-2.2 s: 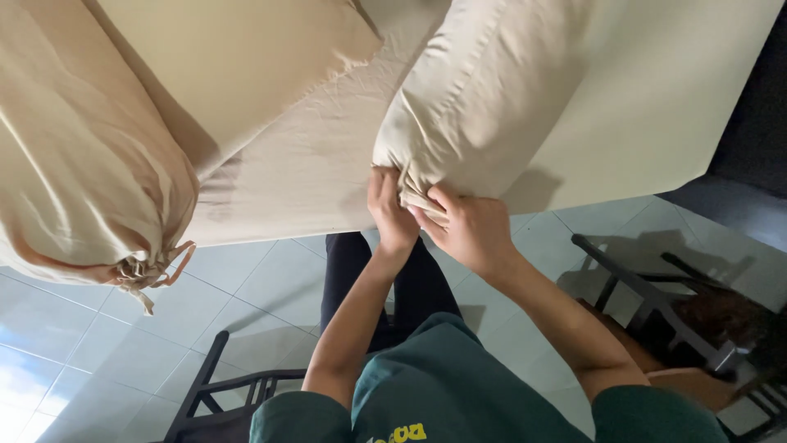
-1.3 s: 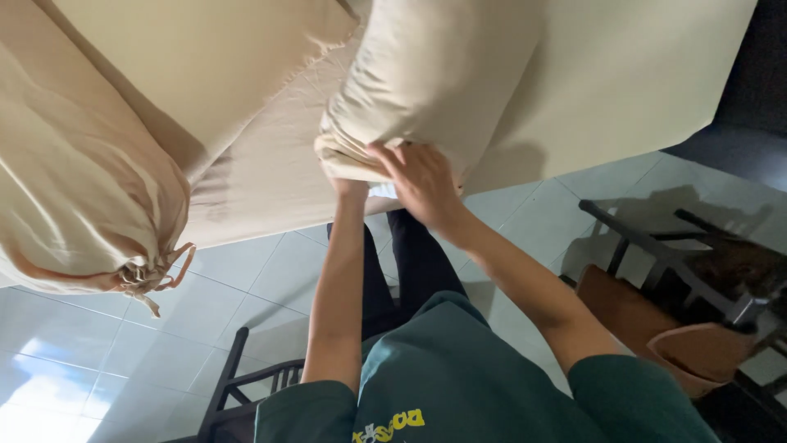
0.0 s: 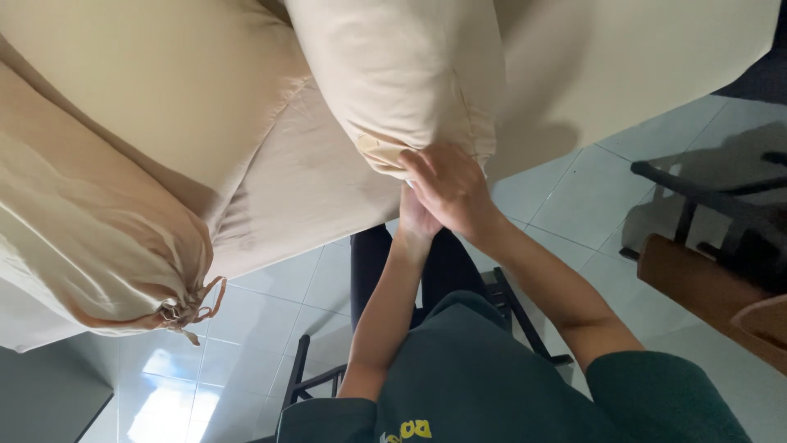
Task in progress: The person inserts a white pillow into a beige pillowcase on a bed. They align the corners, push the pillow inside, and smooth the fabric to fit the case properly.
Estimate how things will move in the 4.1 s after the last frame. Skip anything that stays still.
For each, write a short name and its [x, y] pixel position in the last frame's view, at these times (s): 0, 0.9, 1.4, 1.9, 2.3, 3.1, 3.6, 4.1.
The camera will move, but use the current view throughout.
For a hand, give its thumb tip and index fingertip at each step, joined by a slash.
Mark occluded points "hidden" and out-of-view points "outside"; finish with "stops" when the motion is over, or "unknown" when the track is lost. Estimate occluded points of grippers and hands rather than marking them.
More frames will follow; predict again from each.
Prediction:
white pillow in a beige pillowcase: [403, 71] [399, 40] [350, 68] [338, 85] [329, 93] [328, 105] [405, 103] [394, 131]
left hand: [398, 160]/[418, 157] [429, 193]/[365, 166] [378, 197]/[372, 182] [351, 175]/[361, 151] [348, 187]/[345, 172] [377, 193]/[339, 173] [397, 233]/[350, 169] [345, 190]/[334, 173]
right hand: [414, 162]/[392, 156] [370, 182]/[373, 185] [408, 196]/[386, 176] [330, 212]/[343, 214] [398, 140]/[389, 137] [391, 219]/[405, 232] [416, 200]/[409, 195] [390, 265]/[399, 259]

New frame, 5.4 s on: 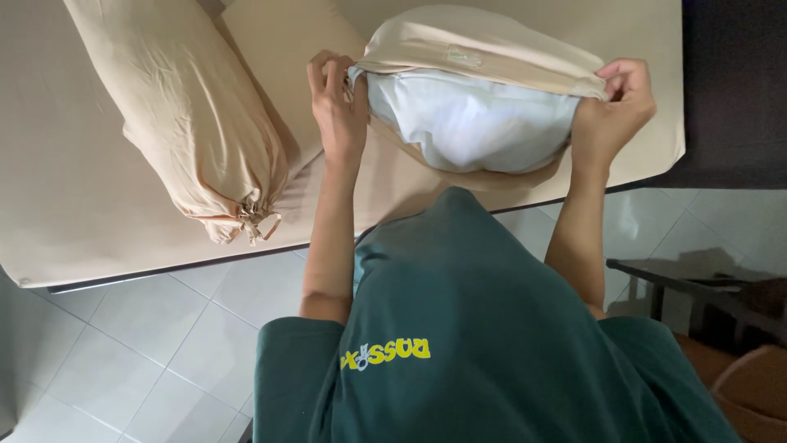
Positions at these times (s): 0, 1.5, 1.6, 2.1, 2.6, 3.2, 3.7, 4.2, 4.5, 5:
white pillow in a beige pillowcase: [473, 84] [458, 90] [451, 77] [483, 78] [494, 65] [506, 70] [480, 55] [437, 75] [420, 55] [426, 66]
left hand: [360, 80]/[355, 62] [448, 85]/[466, 61] [446, 71]/[444, 67] [384, 94]/[375, 86] [379, 103]/[379, 67] [396, 101]/[388, 88] [366, 67]/[362, 49] [494, 108]/[508, 55] [455, 55]/[463, 51] [475, 91]/[482, 79]
right hand: [597, 90]/[598, 74] [544, 83]/[550, 79] [517, 111]/[525, 94] [593, 45]/[583, 37] [516, 58]/[512, 63] [542, 65]/[539, 72] [557, 74]/[566, 65] [523, 116]/[562, 78] [460, 195]/[453, 172] [510, 93]/[543, 53]

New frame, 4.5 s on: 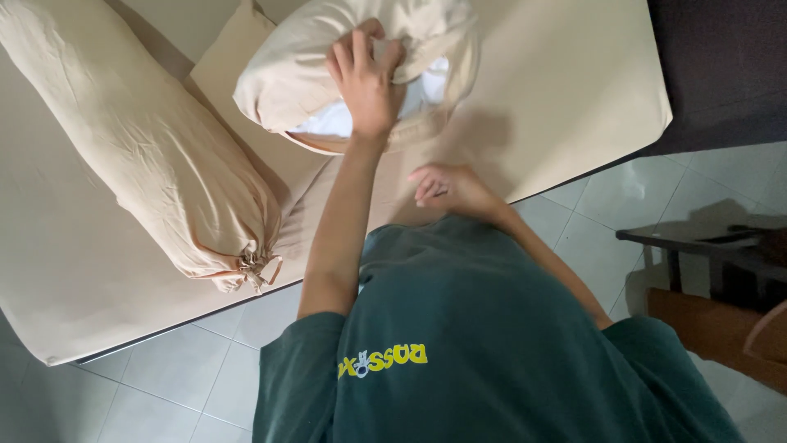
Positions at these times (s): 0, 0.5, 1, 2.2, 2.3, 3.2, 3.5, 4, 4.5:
white pillow in a beige pillowcase: [357, 71] [361, 82] [357, 94] [347, 97] [349, 98] [349, 94] [350, 93] [382, 86] [373, 91]
left hand: [391, 65]/[396, 59] [415, 94]/[418, 82] [411, 102]/[424, 79] [417, 68]/[413, 76] [416, 69]/[415, 79] [396, 100]/[397, 112] [408, 103]/[409, 92] [311, 125]/[295, 103] [309, 157]/[281, 145]
right hand: [428, 196]/[418, 174] [447, 89]/[468, 45] [436, 104]/[440, 99] [441, 62]/[444, 56] [458, 54]/[458, 47] [430, 109]/[439, 83] [412, 114]/[413, 84] [448, 72]/[456, 64] [448, 79]/[464, 59]

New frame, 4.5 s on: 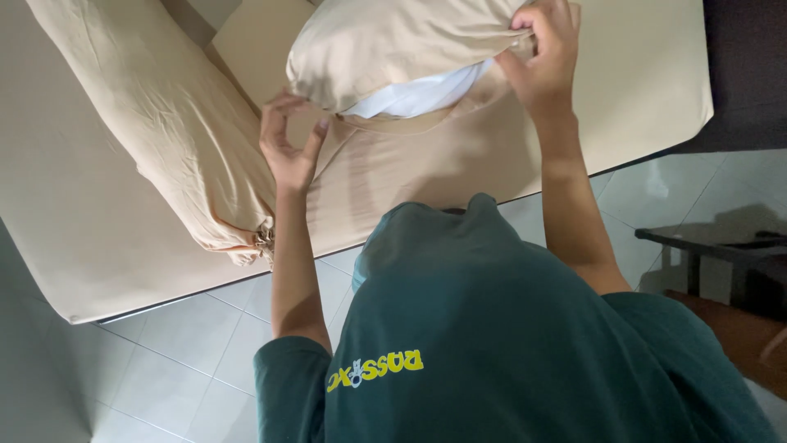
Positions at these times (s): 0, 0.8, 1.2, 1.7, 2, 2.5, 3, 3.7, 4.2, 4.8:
white pillow in a beige pillowcase: [412, 55] [440, 111] [441, 81] [459, 96] [458, 75] [450, 99] [456, 92] [445, 82] [450, 74] [454, 73]
left hand: [336, 123]/[308, 107] [327, 194]/[316, 193] [381, 80]/[366, 61] [386, 51]/[362, 72] [364, 71]/[361, 66] [495, 148]/[507, 136] [481, 159]/[486, 150] [376, 76]/[365, 93] [412, 54]/[402, 35] [469, 45]/[468, 25]
right hand: [495, 48]/[517, 27] [349, 73]/[353, 49] [442, 133]/[439, 114] [564, 112]/[555, 123] [532, 68]/[537, 60] [558, 107]/[543, 111] [564, 97]/[564, 102] [504, 119]/[484, 127] [499, 94]/[499, 99] [502, 105]/[503, 106]

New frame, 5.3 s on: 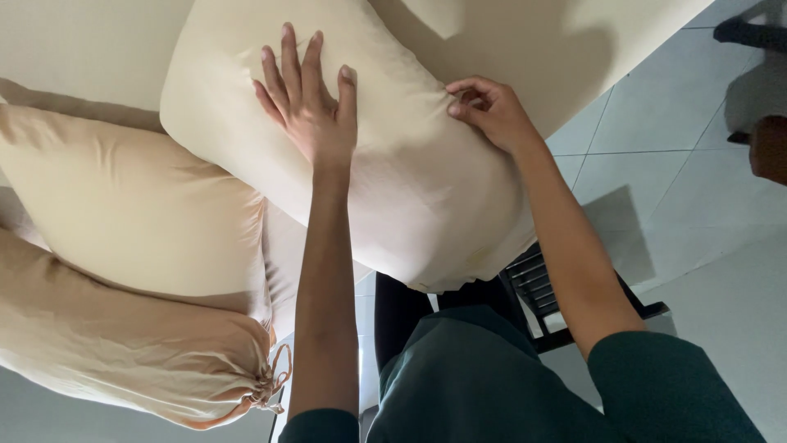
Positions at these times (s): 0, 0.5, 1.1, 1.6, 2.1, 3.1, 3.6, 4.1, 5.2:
white pillow in a beige pillowcase: [350, 133] [355, 141] [369, 140] [384, 155] [385, 163] [392, 114] [399, 130] [397, 138] [432, 120]
left hand: [343, 68]/[322, 36] [349, 70]/[327, 43] [403, 120]/[376, 77] [411, 125]/[384, 89] [409, 178]/[376, 149] [553, 233]/[556, 201] [316, 208]/[319, 199] [407, 207]/[359, 166] [434, 193]/[491, 169]
right hand: [447, 112]/[446, 92] [469, 123]/[466, 126] [560, 173]/[560, 169] [559, 190]/[559, 194] [563, 168]/[573, 134] outside [508, 284]/[519, 283] unknown

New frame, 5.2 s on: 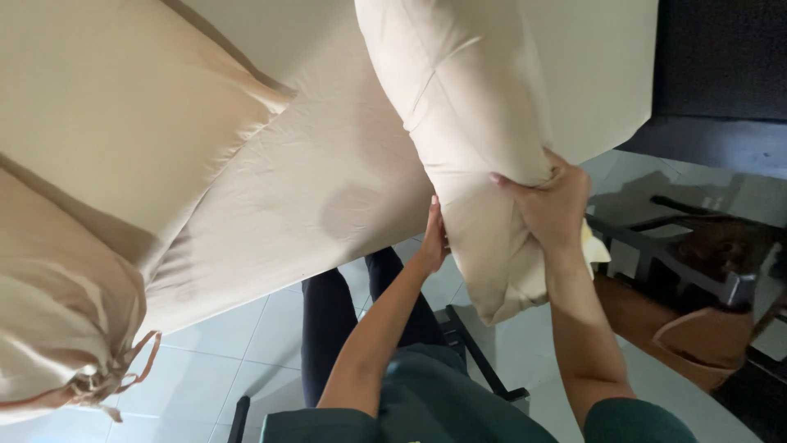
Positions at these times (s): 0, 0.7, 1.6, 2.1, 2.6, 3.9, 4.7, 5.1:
white pillow in a beige pillowcase: [473, 129] [411, 115] [419, 116] [411, 123] [405, 122] [397, 147] [390, 155] [390, 154]
left hand: [431, 192]/[455, 206] [408, 217]/[386, 174] [372, 119]/[375, 114] [361, 147]/[360, 149] [339, 140]/[331, 126] [343, 194]/[333, 182] [380, 206]/[377, 203] [398, 187]/[383, 154]
right hand: [497, 182]/[519, 149] [466, 190]/[471, 176] [443, 150]/[445, 134] [415, 169]/[418, 169] [374, 157]/[370, 130] [397, 172]/[402, 173] [445, 186]/[435, 168] [452, 161]/[453, 160]

